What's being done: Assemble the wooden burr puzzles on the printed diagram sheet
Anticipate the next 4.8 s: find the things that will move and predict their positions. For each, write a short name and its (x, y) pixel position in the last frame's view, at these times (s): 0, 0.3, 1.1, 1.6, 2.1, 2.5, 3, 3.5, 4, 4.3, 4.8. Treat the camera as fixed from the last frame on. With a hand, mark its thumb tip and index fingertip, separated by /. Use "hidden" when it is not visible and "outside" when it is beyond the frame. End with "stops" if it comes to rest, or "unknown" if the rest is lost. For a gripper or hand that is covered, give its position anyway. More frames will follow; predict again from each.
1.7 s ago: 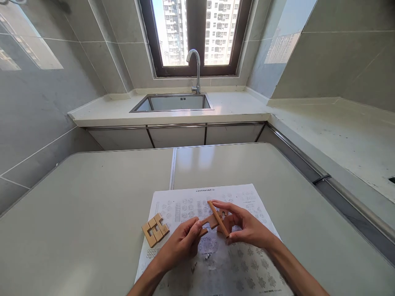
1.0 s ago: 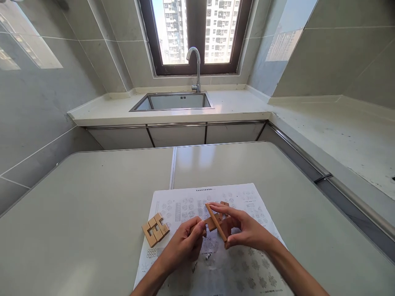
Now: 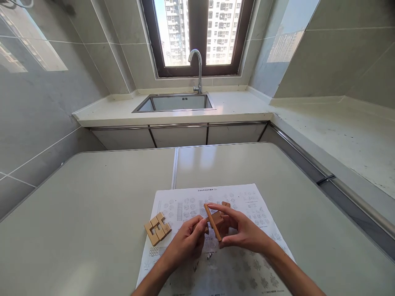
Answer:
dark wooden puzzle slat: (217, 218) (217, 218) (216, 218) (201, 205) (200, 206) (201, 205) (201, 204) (206, 209) (203, 226) (204, 229) (211, 229)
dark wooden puzzle slat: (213, 223) (212, 223) (211, 223) (201, 209) (200, 208) (201, 208) (201, 208) (201, 210) (199, 209) (200, 211) (217, 220)
dark notched wooden puzzle slat: (226, 206) (226, 206) (226, 206) (224, 218) (227, 206) (228, 202) (228, 207) (218, 218) (214, 217) (212, 218) (207, 215)
left hand: (207, 219)/(204, 234) (207, 219)/(204, 233) (207, 218)/(203, 232) (198, 210)/(197, 227) (199, 210)/(198, 225) (199, 210)/(197, 225) (200, 210)/(198, 226) (204, 215)/(202, 232) (204, 216)/(203, 232) (205, 218)/(205, 234) (211, 229)/(212, 239)
right hand: (219, 249)/(207, 207) (217, 249)/(207, 207) (218, 249)/(209, 205) (224, 235)/(219, 200) (224, 223)/(225, 191) (228, 217)/(223, 196) (227, 215)/(221, 209) (220, 229)/(207, 215) (220, 230)/(208, 216) (221, 228)/(212, 215) (217, 221)/(214, 225)

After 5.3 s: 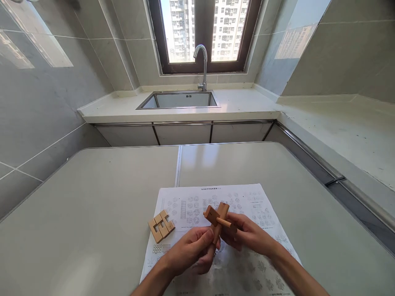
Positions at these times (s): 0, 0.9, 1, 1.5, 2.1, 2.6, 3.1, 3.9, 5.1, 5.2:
dark wooden puzzle slat: (218, 229) (253, 184) (253, 184) (254, 187) stops
dark wooden puzzle slat: (225, 223) (260, 186) (261, 186) (262, 186) hidden hidden hidden hidden hidden hidden
light notched wooden puzzle block: (155, 231) (155, 231) (155, 231) (155, 231) (155, 231) (161, 234) (161, 229) (216, 229) (197, 220) (197, 220)
light notched wooden puzzle block: (162, 226) (162, 226) (162, 226) (162, 226) (162, 226) (166, 228) (166, 222) (219, 223) (211, 221) (211, 221)
light notched wooden puzzle block: (168, 221) (168, 221) (168, 221) (168, 221) (168, 221) (169, 223) (169, 217) (222, 220) (221, 214) (221, 213)
left hand: (213, 229)/(217, 249) (212, 219)/(215, 236) (213, 219)/(216, 237) (223, 235)/(219, 247) (179, 231)/(176, 213) (179, 227)/(170, 208) (176, 222)/(165, 207) (229, 237)/(224, 212) (205, 231)/(202, 205) (206, 231)/(202, 205)
right hand: (223, 226)/(218, 234) (251, 189)/(252, 187) (253, 189)/(253, 188) (234, 201)/(235, 204) (233, 203)/(234, 205) (233, 204)/(235, 206) (233, 204)/(234, 206) (232, 206)/(232, 207) (224, 224)/(216, 205) (224, 221)/(217, 204)

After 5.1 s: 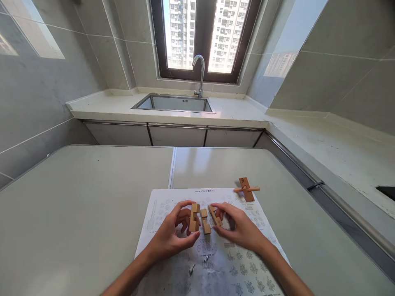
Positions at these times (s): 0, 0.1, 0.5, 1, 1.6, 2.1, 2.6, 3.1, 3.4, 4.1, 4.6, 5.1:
light notched wooden puzzle block: (194, 218) (194, 218) (195, 218) (202, 224) (204, 225) (205, 226) (204, 227) (204, 228) (204, 227) (198, 219) stops
light notched wooden puzzle block: (215, 216) (215, 215) (214, 210) (207, 222) (204, 222) (203, 221) (203, 222) (203, 222) (202, 220) (197, 213) stops
left hand: (200, 233)/(197, 206) (200, 232)/(197, 206) (202, 231)/(197, 208) (206, 240)/(203, 214) (208, 245)/(204, 215) (208, 247)/(206, 218) (206, 250)/(207, 220) (207, 249)/(207, 221) (207, 242)/(205, 217) (201, 230)/(200, 211) stops
right hand: (217, 227)/(210, 207) (217, 223)/(212, 206) (221, 217)/(217, 204) (216, 228)/(214, 220) (213, 227)/(214, 220) (213, 225)/(215, 225) (212, 228)/(213, 223) (211, 227)/(213, 223) (211, 226)/(212, 216) (212, 233)/(205, 225) (213, 231)/(207, 222) (211, 226)/(210, 215)

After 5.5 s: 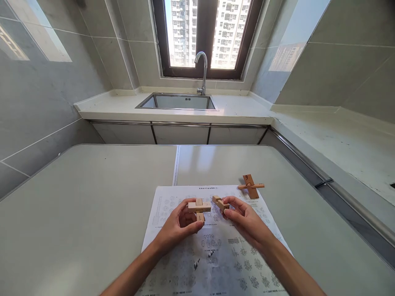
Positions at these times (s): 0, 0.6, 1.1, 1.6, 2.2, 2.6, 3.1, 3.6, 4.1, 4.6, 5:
light notched wooden puzzle block: (200, 212) (203, 214) (204, 219) (205, 222) (208, 222) (209, 224) (207, 223) (208, 225) (219, 203) (235, 191) (236, 191)
light notched wooden puzzle block: (221, 205) (218, 212) (212, 216) (211, 218) (213, 220) (214, 223) (214, 218) hidden hidden hidden hidden
light notched wooden puzzle block: (199, 206) (201, 208) (201, 213) (202, 216) (203, 218) (202, 222) (200, 219) hidden hidden hidden hidden
left hand: (204, 222)/(202, 204) (209, 226)/(203, 203) (209, 234)/(205, 209) (209, 237)/(207, 212) (211, 239)/(208, 212) (213, 243)/(211, 218) (211, 241)/(210, 214) (209, 239)/(214, 211) (208, 229)/(207, 204) (205, 225)/(209, 214) (205, 225)/(208, 217)
right hand: (224, 210)/(224, 205) (217, 216)/(213, 209) (217, 221)/(212, 216) (217, 222)/(212, 216) (216, 223)/(212, 218) (214, 227)/(211, 221) (215, 220)/(211, 220) (216, 217)/(215, 226) (227, 199)/(224, 207) (237, 196)/(236, 193) (237, 194)/(236, 193)

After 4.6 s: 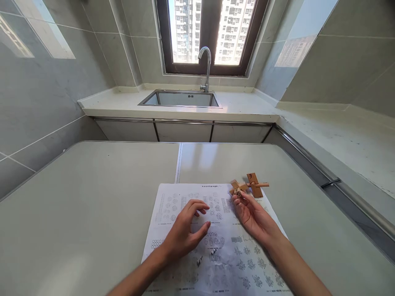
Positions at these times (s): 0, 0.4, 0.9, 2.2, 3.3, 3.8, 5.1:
right hand: (240, 194)/(239, 192) (240, 193)/(239, 191) (229, 200)/(229, 201) (229, 201)/(230, 203) (229, 201)/(230, 202) (230, 199)/(232, 201) (259, 186)/(254, 188)

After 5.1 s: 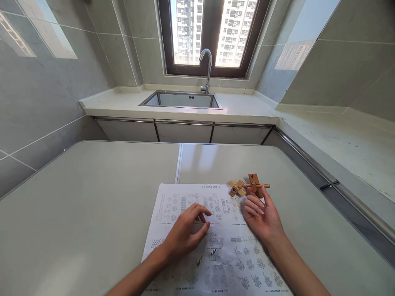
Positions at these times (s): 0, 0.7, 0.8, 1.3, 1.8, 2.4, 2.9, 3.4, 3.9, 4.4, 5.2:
dark wooden puzzle slat: (256, 185) (259, 181) (251, 183) (213, 223) (208, 227) (211, 232) (206, 226) (206, 224) (205, 222) (203, 219) (205, 216)
left hand: (208, 224)/(212, 219) (207, 225)/(211, 219) (208, 224)/(212, 219) (219, 257)/(206, 197) (220, 265)/(211, 208) (220, 267)/(214, 211) (210, 239)/(210, 206) (210, 246)/(211, 207) (210, 250)/(212, 208) (218, 253)/(210, 208) (215, 242)/(205, 205)
right hand: (259, 187)/(254, 189) (251, 189)/(246, 194) (243, 194)/(237, 203) (224, 227)/(234, 241) (221, 223)/(231, 239) (225, 230)/(233, 241) (222, 221)/(214, 211) (216, 221)/(215, 219) (217, 220)/(215, 220) (214, 231)/(209, 226) (225, 207)/(223, 198)

